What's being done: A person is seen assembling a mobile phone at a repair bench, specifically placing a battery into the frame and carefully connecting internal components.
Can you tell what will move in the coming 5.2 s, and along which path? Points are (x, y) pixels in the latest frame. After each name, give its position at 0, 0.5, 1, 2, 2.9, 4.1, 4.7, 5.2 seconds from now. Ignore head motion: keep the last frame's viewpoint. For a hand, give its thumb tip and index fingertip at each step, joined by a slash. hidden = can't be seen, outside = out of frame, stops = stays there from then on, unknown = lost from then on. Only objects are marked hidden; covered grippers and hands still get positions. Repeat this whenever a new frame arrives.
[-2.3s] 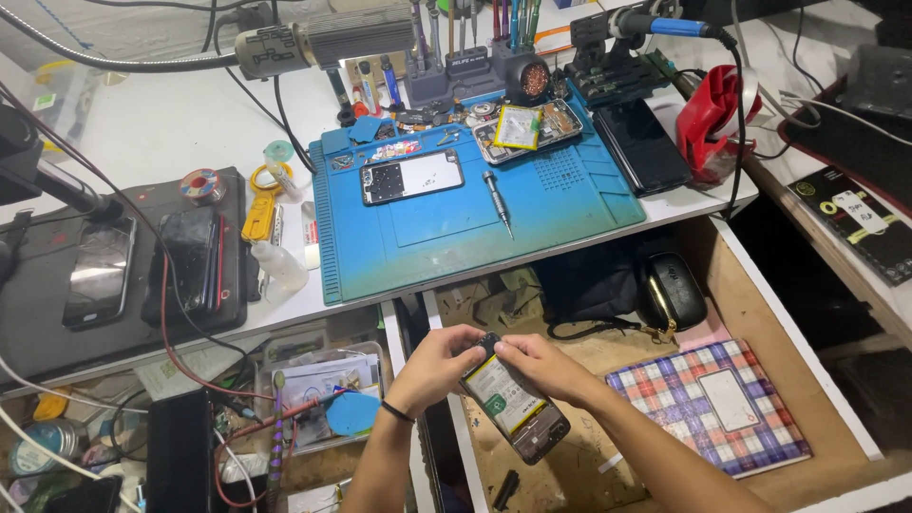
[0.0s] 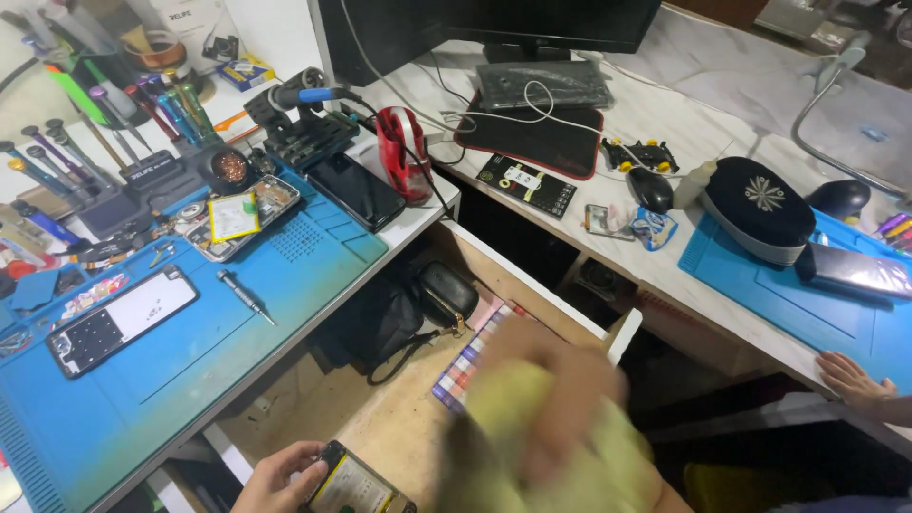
opened smartphone with exposed battery: (356, 487) (356, 466) (356, 501) (352, 506) (332, 435) (336, 443) (347, 451) (342, 444)
yellow-green cloth: (534, 442) hidden hidden (361, 383) (253, 401) stops
left hand: (327, 458)/(332, 453) (333, 448)/(339, 442) (326, 459)/(335, 453) (320, 466)/(323, 450) (284, 421)/(274, 402) (289, 422)/(294, 401) (296, 420)/(298, 403) (290, 424)/(293, 395)

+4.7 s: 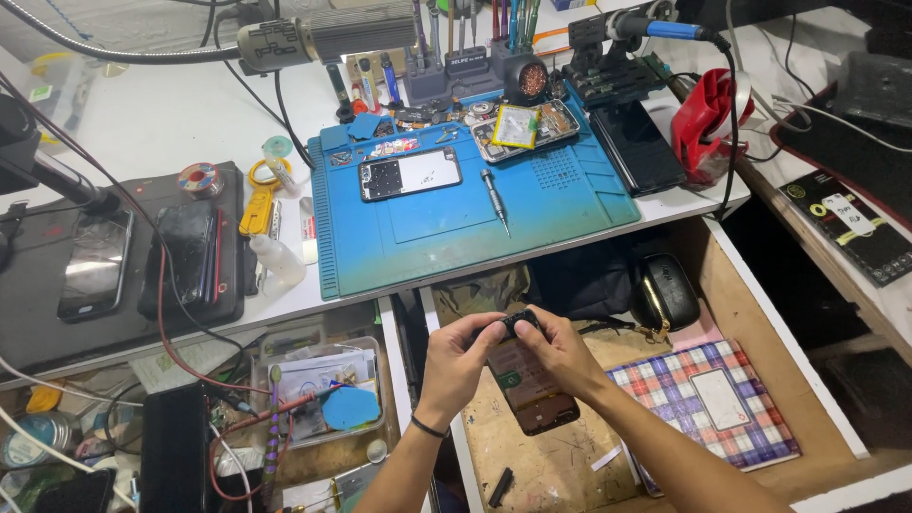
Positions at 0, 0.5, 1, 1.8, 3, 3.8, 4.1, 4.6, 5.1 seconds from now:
left hand: (503, 326)/(507, 313) (498, 326)/(507, 305) (503, 331)/(498, 299) (488, 316)/(489, 308) (497, 329)/(492, 315) (497, 338)/(501, 333) (504, 338)/(496, 309) (502, 337)/(499, 317) (473, 312)/(472, 303)
right hand: (514, 322)/(519, 350) (523, 313)/(523, 342) (530, 306)/(518, 314) (507, 339)/(504, 323) (518, 321)/(515, 333) (510, 329)/(511, 343) (520, 315)/(520, 334) (512, 323)/(512, 330) (508, 331)/(516, 325)

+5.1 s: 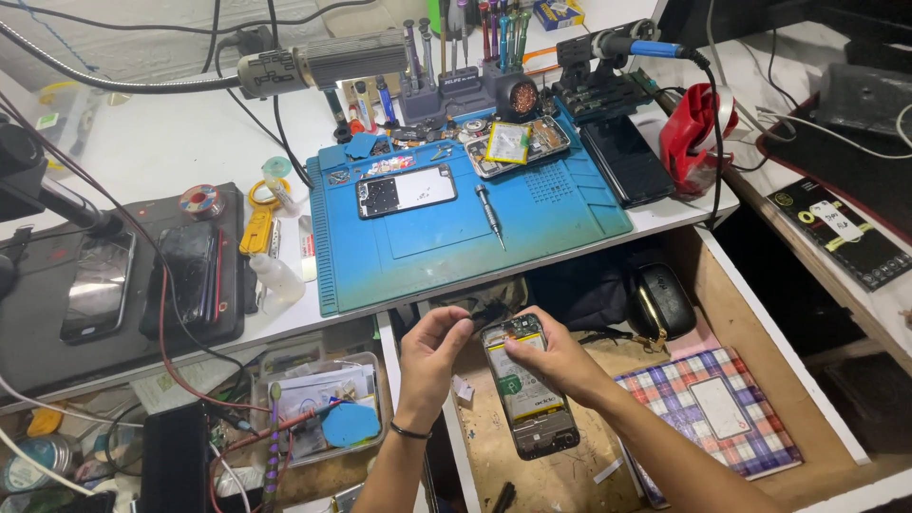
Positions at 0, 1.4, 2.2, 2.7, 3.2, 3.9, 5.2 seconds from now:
opened smartphone with exposed battery: (530, 388) (547, 377) (540, 386) (539, 388) (536, 389) (535, 391) (528, 406)
left hand: (469, 324)/(468, 316) (497, 345)/(491, 317) (502, 350)/(499, 323) (506, 352)/(499, 328) (506, 347)/(501, 326) (502, 348)/(499, 326) (492, 343)/(495, 341)
right hand: (504, 343)/(512, 336) (531, 317)/(515, 328) (515, 350)/(530, 270) (514, 338)/(527, 274) (514, 336)/(524, 277) (515, 339)/(504, 304) (502, 359)/(495, 334)

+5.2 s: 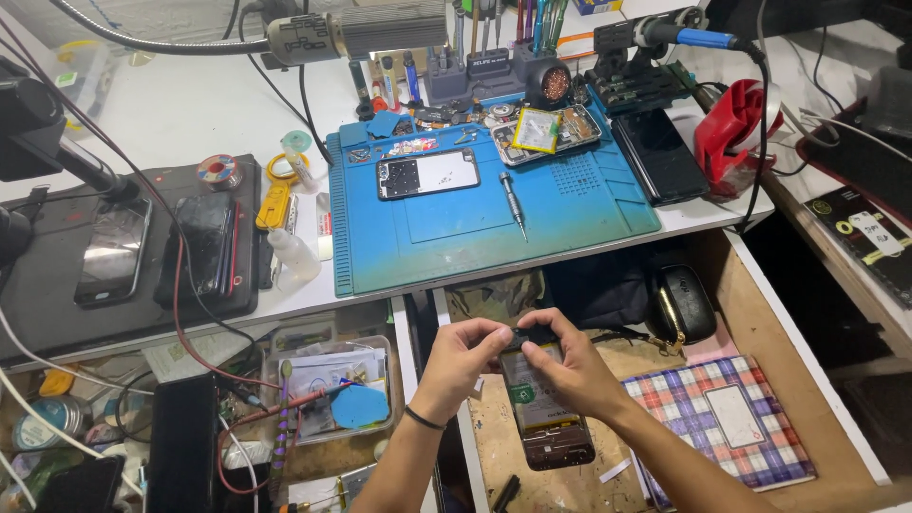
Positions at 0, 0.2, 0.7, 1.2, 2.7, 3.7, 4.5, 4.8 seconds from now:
opened smartphone with exposed battery: (544, 399) (547, 400) (547, 387) (543, 389) (529, 387) stops
right hand: (522, 349)/(516, 324) (524, 349)/(518, 322) (523, 338)/(525, 340) (532, 332)/(529, 345) (544, 339)/(519, 338) (524, 341)/(525, 345) (536, 334)/(540, 337) (534, 335)/(542, 340)

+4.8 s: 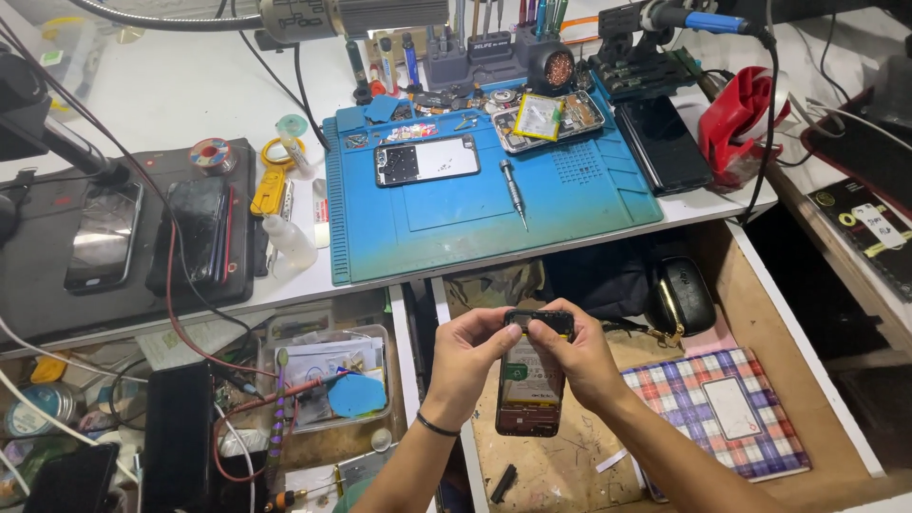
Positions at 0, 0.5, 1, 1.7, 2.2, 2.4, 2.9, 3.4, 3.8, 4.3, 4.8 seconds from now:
opened smartphone with exposed battery: (532, 373) (526, 374) (531, 381) (533, 373) (531, 369) (531, 365) (545, 312) (588, 307) (585, 310) (583, 321) (580, 320)
left hand: (519, 328)/(518, 316) (509, 322)/(512, 309) (517, 326)/(518, 311) (510, 315)/(516, 307) (489, 305)/(497, 302) (483, 305)/(493, 302) (474, 305)/(475, 313) (525, 333)/(541, 329) (529, 335)/(538, 343) (513, 323)/(532, 325) (491, 309)/(507, 286)
right hand: (532, 325)/(540, 330) (520, 329)/(518, 324) (520, 331)/(520, 331) (531, 318)/(513, 338) (537, 337)/(512, 309) (556, 332)/(518, 302) (522, 349)/(509, 294) (568, 313)/(552, 302) (566, 319)/(551, 303) (547, 329)/(547, 298) (543, 339)/(534, 304)

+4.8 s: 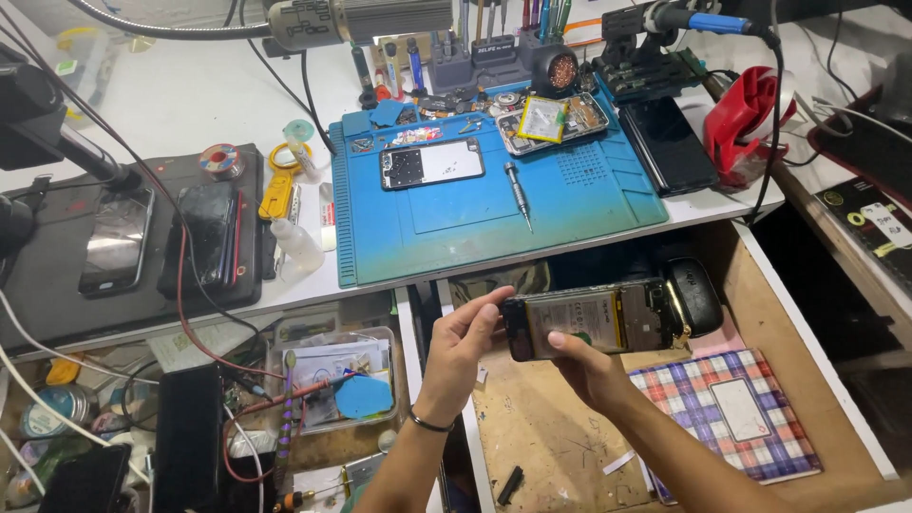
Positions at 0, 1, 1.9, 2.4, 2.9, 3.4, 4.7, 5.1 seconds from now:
opened smartphone with exposed battery: (586, 321) (577, 333) (566, 293) (570, 287) (565, 289) (590, 270) (560, 306) (604, 278)
left hand: (496, 311)/(512, 287) (501, 317)/(509, 307) (516, 327)/(519, 316) (513, 324)/(516, 308) (507, 319)/(510, 303) (534, 334)/(528, 302) (474, 310)/(482, 265) (528, 216)/(511, 181)
right hand: (549, 341)/(539, 305) (510, 341)/(508, 337) (528, 335)/(528, 326) (536, 330)/(522, 311) (580, 283)/(548, 291) (613, 277)/(572, 269) (569, 301)/(555, 272) (626, 273)/(651, 243)

